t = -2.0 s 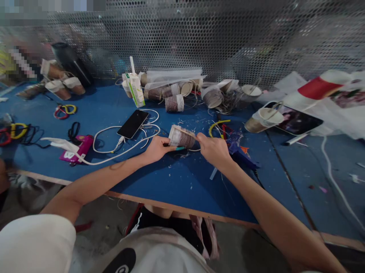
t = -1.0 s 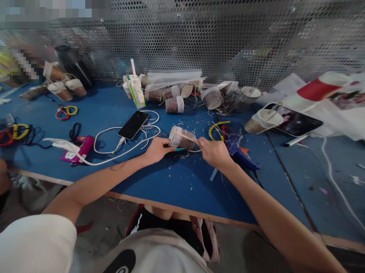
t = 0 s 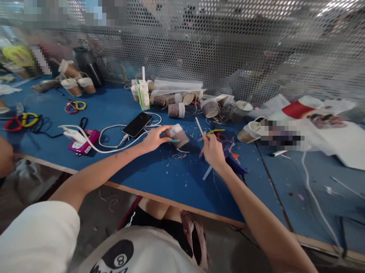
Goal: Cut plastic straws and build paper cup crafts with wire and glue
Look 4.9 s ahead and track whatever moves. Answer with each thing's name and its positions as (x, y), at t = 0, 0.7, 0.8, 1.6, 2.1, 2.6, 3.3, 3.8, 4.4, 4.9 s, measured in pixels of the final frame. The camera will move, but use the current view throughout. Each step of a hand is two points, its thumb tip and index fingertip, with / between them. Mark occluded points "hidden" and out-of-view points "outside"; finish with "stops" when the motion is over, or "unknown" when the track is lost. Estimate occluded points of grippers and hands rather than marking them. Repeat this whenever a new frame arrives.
brown paper cup with white lace trim: (179, 136) (177, 136) (179, 137) (176, 132) (175, 123) (174, 124) (183, 128) (188, 120) stops
thin wooden stick: (200, 127) (191, 144) (191, 145) (191, 142) (191, 140) (190, 138) (201, 145) stops
left hand: (173, 139)/(174, 127) (173, 148)/(174, 122) (175, 150)/(175, 124) (173, 135)/(168, 119) (157, 120)/(165, 117) (166, 125)/(168, 115) (177, 146)/(177, 147) (196, 137)/(194, 130) unknown
right hand: (203, 136)/(201, 140) (189, 142)/(190, 147) (184, 143)/(188, 148) (192, 140)/(193, 147) (186, 149)/(179, 146) (188, 146)/(193, 159) (203, 139)/(201, 144) (193, 147)/(192, 150) (191, 150)/(191, 152) (191, 150)/(191, 152)

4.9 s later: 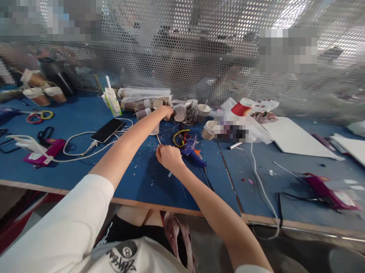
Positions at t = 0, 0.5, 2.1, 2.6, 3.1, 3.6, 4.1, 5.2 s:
blue hot glue gun: (193, 155) (193, 155) (193, 155) (193, 155) (193, 155) (191, 151) (208, 156) hidden
length of thin twine: hidden hidden hidden hidden (195, 112) (164, 92) (165, 96) (191, 128)
left hand: (165, 121)/(169, 117) (167, 119)/(172, 113) (171, 119)/(174, 120) (178, 117)/(179, 121) (195, 108)/(196, 110) (161, 70)/(161, 70) (158, 77)/(160, 77) (192, 125)/(184, 125)
right hand: (159, 149)/(161, 151) (159, 149)/(161, 151) (179, 141)/(176, 136) (179, 140)/(178, 135) (162, 143)/(164, 146) (195, 160)/(201, 150) (214, 164)/(217, 164) (214, 137)/(220, 138)

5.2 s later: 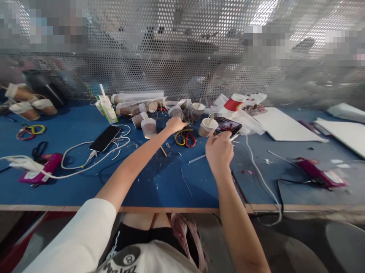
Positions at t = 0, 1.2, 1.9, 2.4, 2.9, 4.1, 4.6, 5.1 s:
length of thin twine: (188, 127) (162, 108) (193, 117) (189, 92) (182, 96) (163, 95) (163, 91) (155, 100)
left hand: (188, 125)/(180, 126) (161, 97)/(159, 99) (194, 111)/(193, 114) (191, 77)/(190, 85) (175, 89)/(172, 98) (148, 76)/(155, 77) (114, 69)/(120, 70) unknown
right hand: (211, 135)/(217, 135) (224, 153)/(221, 161) (230, 139)/(225, 149) (211, 97)/(208, 108) (195, 91)/(189, 91) (173, 86)/(170, 90) (190, 90)/(195, 100) (188, 102)/(192, 109)

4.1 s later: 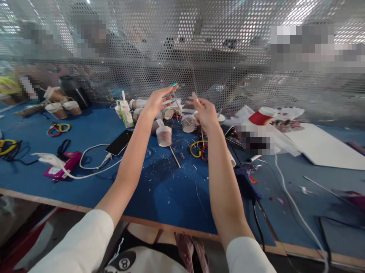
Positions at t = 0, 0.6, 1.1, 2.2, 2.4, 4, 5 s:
length of thin twine: (181, 105) (183, 102) (172, 108) (185, 112) (187, 109) (189, 112) (176, 148)
left hand: (169, 86)/(175, 87) (136, 79)/(142, 80) unknown
right hand: (193, 97)/(189, 101) (212, 102)/(217, 112) (207, 113)/(211, 121) unknown

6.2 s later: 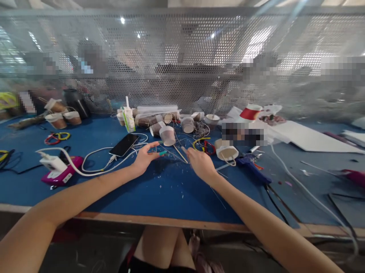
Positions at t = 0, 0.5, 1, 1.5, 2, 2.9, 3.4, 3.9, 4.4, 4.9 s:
blue hot glue gun: (253, 170) (253, 170) (253, 170) (253, 170) (253, 170) (249, 164) (288, 147) (197, 144) (195, 147) (194, 147)
length of thin twine: (177, 152) (174, 153) (174, 152) (175, 151) (172, 154) (159, 171) (161, 171) (159, 173) (159, 176) (159, 177)
left hand: (163, 154)/(159, 144) (160, 154)/(157, 137) (163, 158)/(162, 144) (163, 155)/(165, 163) (165, 161)/(167, 146) (165, 154)/(163, 159) (164, 154)/(162, 159) (165, 158)/(163, 163) (168, 163)/(165, 168) (168, 163)/(165, 168)
right hand: (187, 153)/(187, 159) (188, 151)/(193, 159) (191, 146)/(198, 156) (192, 149)/(197, 159) (181, 158)/(185, 164) (238, 166)/(245, 163) (261, 134)/(265, 144) (183, 148)/(191, 157) (182, 151)/(192, 163) (182, 153)/(192, 163)

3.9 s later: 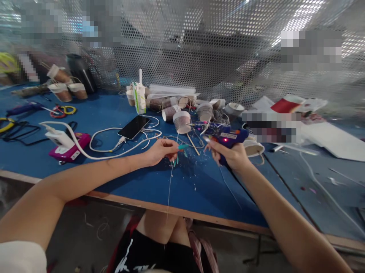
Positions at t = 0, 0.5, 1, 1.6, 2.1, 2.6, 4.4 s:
blue hot glue gun: (227, 136) (223, 140) (222, 140) (222, 140) (222, 140) (221, 141) (309, 178)
left hand: (183, 147)/(177, 152) (185, 154)/(179, 158) stops
right hand: (206, 139)/(212, 150) (203, 142)/(212, 157) (202, 144)/(212, 157) (203, 144)/(216, 160) stops

